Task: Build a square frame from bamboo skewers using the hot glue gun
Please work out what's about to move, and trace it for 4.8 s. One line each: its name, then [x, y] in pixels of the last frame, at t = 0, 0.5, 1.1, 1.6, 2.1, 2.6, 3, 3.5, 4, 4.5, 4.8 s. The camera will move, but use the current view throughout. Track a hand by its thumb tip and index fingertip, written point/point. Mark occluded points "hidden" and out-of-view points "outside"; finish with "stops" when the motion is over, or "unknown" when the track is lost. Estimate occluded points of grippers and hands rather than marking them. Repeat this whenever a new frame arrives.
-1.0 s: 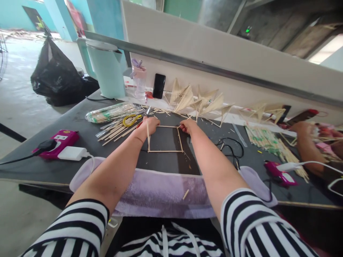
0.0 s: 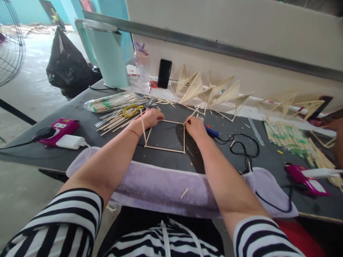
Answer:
left hand: [159, 118]/[162, 121] [158, 119]/[162, 121] [153, 111]/[157, 110] [150, 111]/[155, 113] [152, 112]/[157, 114] [159, 118]/[160, 119] [160, 119]/[159, 120] stops

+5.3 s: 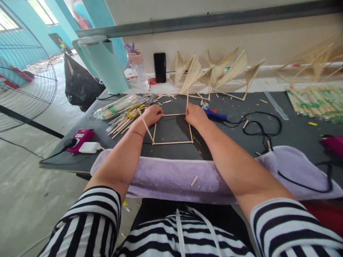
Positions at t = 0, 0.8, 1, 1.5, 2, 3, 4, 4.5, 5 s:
single bamboo skewer: [188, 100] [188, 100] [188, 100] [188, 100] [188, 100] [188, 99] [194, 103] [194, 103] [192, 99]
left hand: [162, 115]/[162, 116] [162, 115]/[161, 116] [162, 115]/[162, 116] [162, 115]/[162, 116] [163, 115]/[162, 116] [157, 107]/[158, 110] [162, 109]/[162, 110] unknown

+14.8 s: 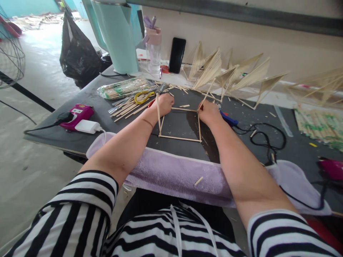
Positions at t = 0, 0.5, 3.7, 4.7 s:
blue hot glue gun: [228, 119] [228, 119] [228, 119] [228, 106]
left hand: [171, 103]/[171, 107] [171, 103]/[171, 107] [202, 99]/[204, 101] [202, 102]/[203, 104]

